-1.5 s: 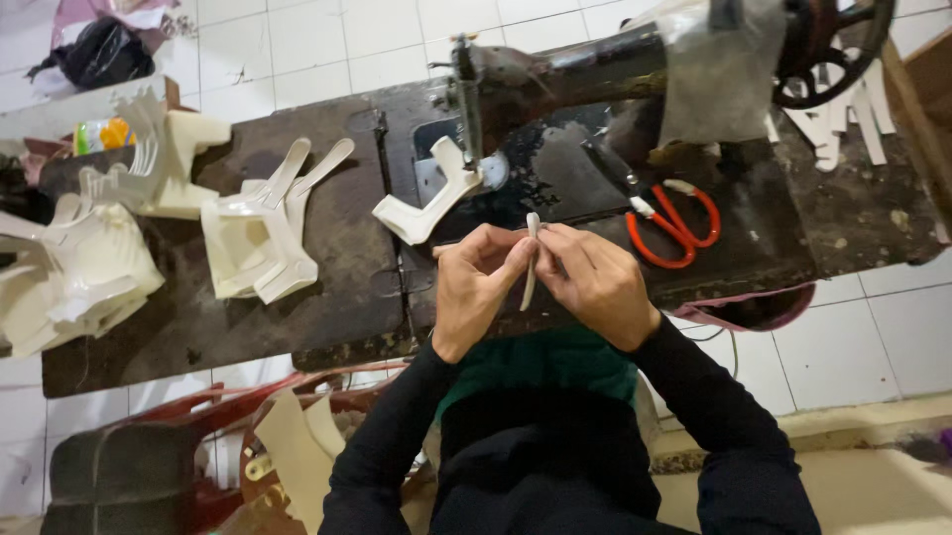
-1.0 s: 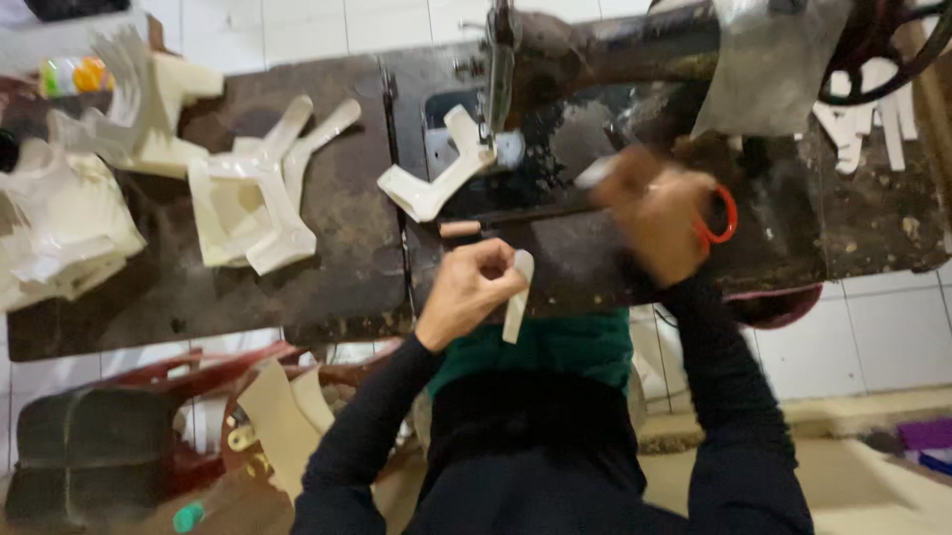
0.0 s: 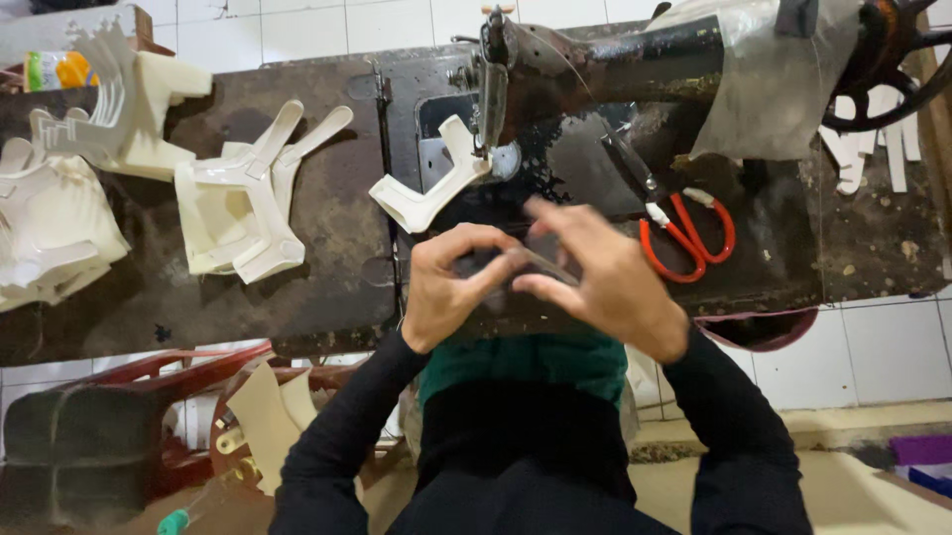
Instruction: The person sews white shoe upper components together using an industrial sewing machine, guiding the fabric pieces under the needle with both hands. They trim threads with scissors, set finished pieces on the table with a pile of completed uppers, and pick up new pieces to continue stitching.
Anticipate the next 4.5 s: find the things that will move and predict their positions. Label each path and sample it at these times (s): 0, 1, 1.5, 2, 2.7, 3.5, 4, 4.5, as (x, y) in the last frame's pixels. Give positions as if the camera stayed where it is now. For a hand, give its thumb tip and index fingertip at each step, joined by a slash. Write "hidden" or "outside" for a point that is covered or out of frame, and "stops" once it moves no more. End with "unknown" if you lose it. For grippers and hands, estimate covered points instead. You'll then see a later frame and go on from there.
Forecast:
short white strap: (544, 265) (525, 160) (523, 156) (522, 151) (504, 153) (497, 154) (500, 152) (509, 147)
white branched shoe upper piece: (445, 187) (458, 148) (452, 144) (452, 143) (443, 136) (445, 136) (448, 130) (449, 123)
black sewing machine handwheel: (890, 67) (890, 67) (890, 67) (872, 49) (858, 63) (845, 78) stops
left hand: (512, 260)/(508, 245) (478, 201)/(476, 186) (468, 210)/(480, 164) (473, 199)/(484, 160) (471, 189)/(473, 167) (469, 182)/(467, 167) (469, 182)/(472, 160) (465, 181)/(470, 157)
right hand: (527, 286)/(536, 221) (521, 159)/(521, 159) (598, 149)/(606, 124) (874, 80)/(916, 78) (517, 149)/(517, 133) (526, 165)/(513, 151) (528, 165)/(513, 146) (524, 146)/(538, 144)

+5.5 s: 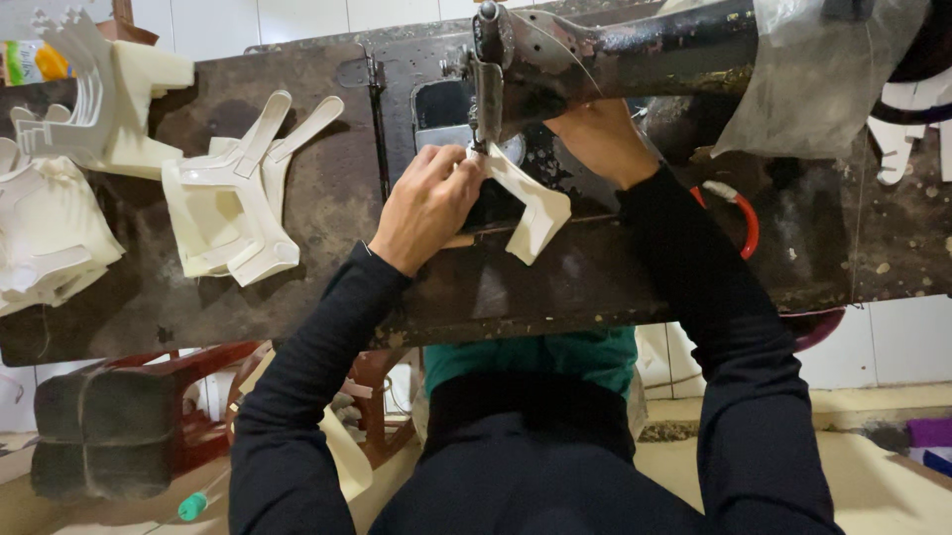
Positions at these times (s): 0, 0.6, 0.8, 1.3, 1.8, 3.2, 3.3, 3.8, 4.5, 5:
short white strap: hidden hidden hidden hidden hidden (482, 204) (487, 208) (486, 192) (484, 169) (483, 159)
white branched shoe upper piece: (524, 187) (525, 176) (528, 175) (502, 171) (505, 163) (440, 97) (438, 97) (441, 98) (438, 58) (435, 41)
left hand: (475, 179)/(472, 165) (479, 172)/(471, 160) (481, 172)/(474, 155) (473, 158)/(464, 142) (463, 158)/(461, 144) (483, 181)/(473, 137) (483, 178)/(468, 135) (482, 191)/(468, 134) (476, 178)/(469, 131) (478, 166)/(477, 126)
right hand: (535, 108)/(532, 84) (527, 113)/(525, 94) (529, 113)/(527, 84) (540, 107)/(536, 86) (534, 110)/(538, 103) (533, 123)/(537, 128) (527, 152)/(526, 146) (520, 187)/(504, 168) (529, 141)/(536, 145) (526, 123)/(521, 93)

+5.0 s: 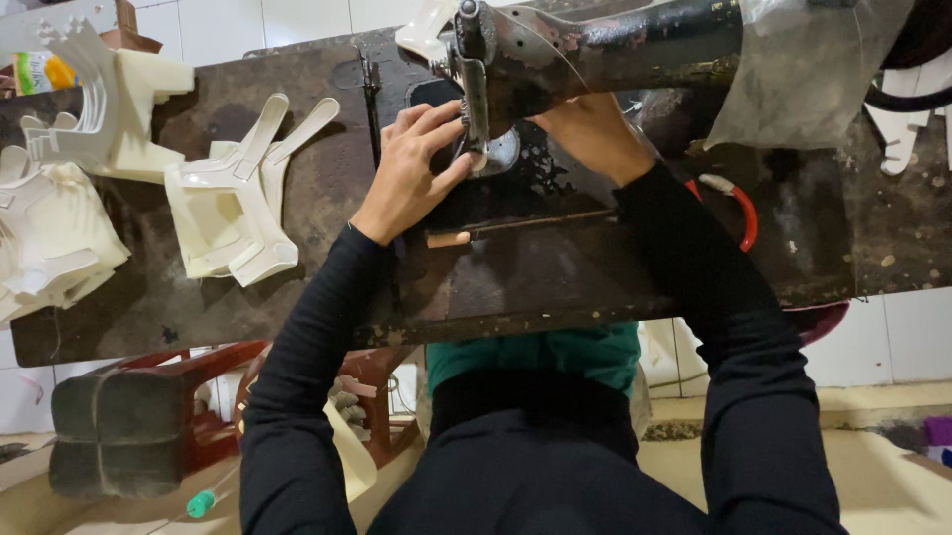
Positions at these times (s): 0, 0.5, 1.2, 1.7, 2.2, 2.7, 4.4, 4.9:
white branched shoe upper piece: (427, 37) (411, 55) (375, 103) (360, 173) (381, 222) (392, 247) (514, 196) (519, 176)
black sewing machine handwheel: (912, 51) (912, 51) (912, 51) (912, 51) (912, 51) (912, 51) (912, 51) (928, 40)
left hand: (473, 162)/(471, 122) (467, 155)/(464, 137) (467, 174)/(457, 140) (470, 186)/(458, 155) (475, 195)/(470, 168) (489, 199)/(478, 164) (477, 169)/(444, 127) (473, 157)/(447, 118)
right hand: (521, 118)/(515, 88) (524, 110)/(516, 100) (525, 110)/(521, 109) (526, 110)/(522, 107) (520, 107)/(516, 96) (516, 124)/(519, 119) (531, 173)/(519, 162) unknown

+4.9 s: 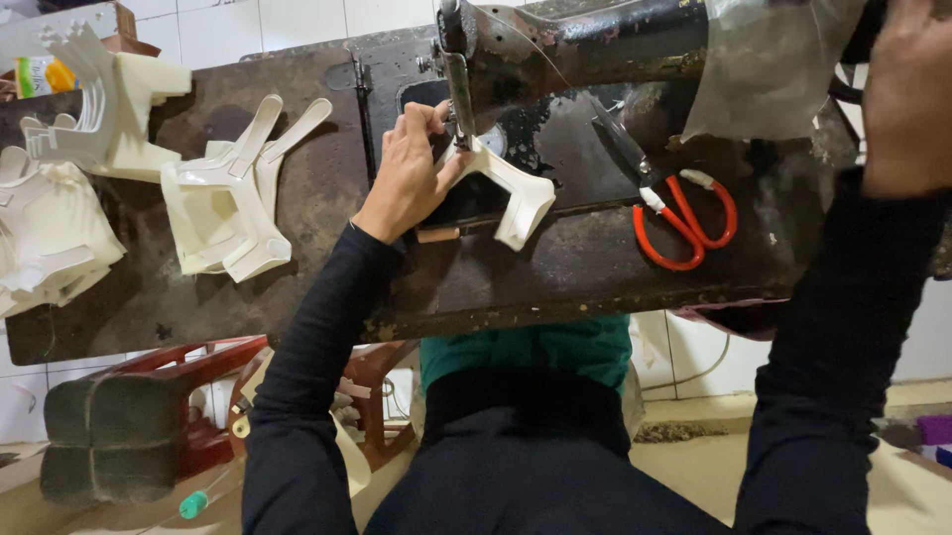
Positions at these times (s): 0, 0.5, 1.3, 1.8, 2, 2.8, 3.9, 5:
short white strap: hidden hidden (415, 174) (374, 123) (378, 94) (370, 99) (375, 69) (381, 68)
white branched shoe upper piece: (509, 175) (511, 163) (486, 228) (438, 190) (433, 165) (432, 152) (426, 134) (416, 125)
black sewing machine handwheel: (884, 40) (902, 25) (902, 17) (905, 13) (896, 20) (896, 20) (914, 14) (879, 48)
left hand: (464, 157)/(438, 120) (459, 156)/(431, 149) (441, 241)/(425, 250) (388, 191)/(370, 202) (381, 157)/(361, 168) (475, 196)/(466, 181) (468, 189)/(478, 151) (461, 182)/(456, 159)

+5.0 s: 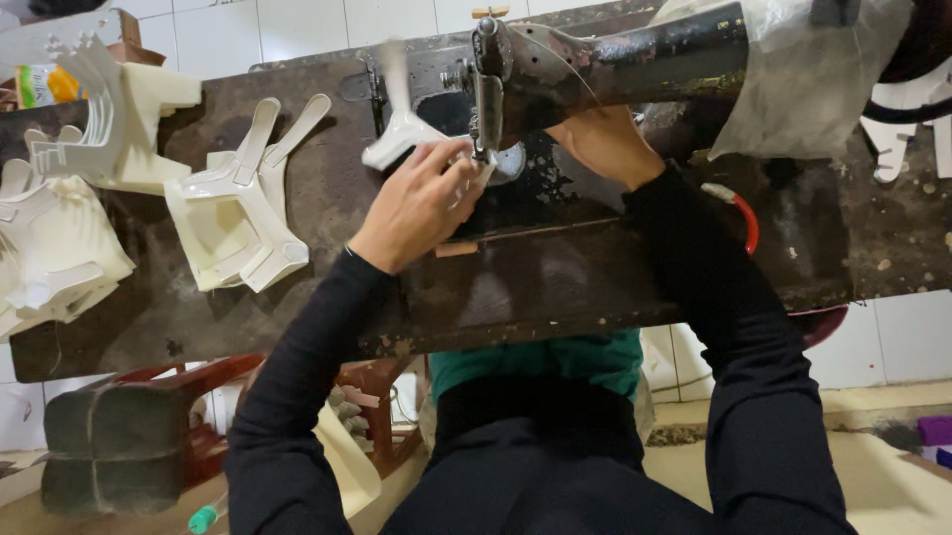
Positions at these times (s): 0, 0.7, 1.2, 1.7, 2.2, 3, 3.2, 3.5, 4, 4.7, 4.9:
short white strap: (396, 79) (363, 227) (433, 273) (575, 243) (604, 200) (434, 53) (383, 94) (362, 133) (360, 177) (373, 81) (371, 72)
white branched shoe upper piece: (430, 137) (480, 188) (486, 198) (531, 174) (534, 154) (448, 128) (435, 156) (461, 177) (479, 186) (426, 124) (424, 115)
left hand: (475, 193)/(470, 170) (482, 185)/(472, 165) (477, 194)/(461, 156) (489, 211)/(465, 172) (465, 169)/(482, 130) (474, 206)/(463, 164) (478, 205)/(471, 184) (486, 208)/(467, 185) (508, 201)/(477, 171) (469, 176)/(465, 115) (472, 167)/(461, 104)
right hand: (533, 122)/(531, 94) (537, 118)/(528, 118) (493, 254)/(491, 231) (564, 176)/(572, 141) (533, 119)/(535, 100) (534, 125)/(532, 117) (531, 124)/(529, 113) (525, 119)/(519, 108) (525, 120)/(522, 111) (779, 115)/(768, 94) (921, 41)/(920, 30)

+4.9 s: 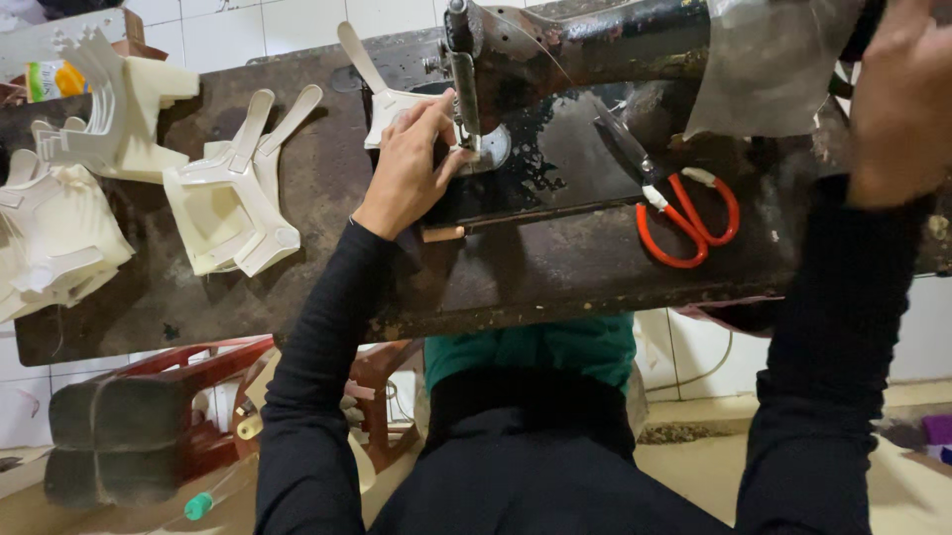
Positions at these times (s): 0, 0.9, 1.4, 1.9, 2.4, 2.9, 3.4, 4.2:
black sewing machine handwheel: (881, 42) hidden hidden hidden hidden hidden hidden (891, 16)
stack of white strapped shoe uppers: hidden (208, 189) (249, 198) (258, 192) (246, 185) (247, 185) stops
white branched shoe upper piece: hidden hidden hidden hidden hidden (96, 119) (344, 132) (516, 219)
left hand: (464, 157)/(452, 95) (247, 180)/(227, 185) (263, 205)/(251, 198) (262, 189)/(239, 189) (129, 125)/(85, 123) (71, 104)/(38, 90) (395, 256)/(381, 239) (481, 224)/(483, 209)
right hand: (901, 25)/(900, 15) (397, 232)/(387, 199) (288, 188)/(280, 181) (289, 196)/(286, 133) (301, 228)/(278, 179) (294, 221)/(291, 167) (364, 162)/(370, 151) (527, 191)/(532, 190)

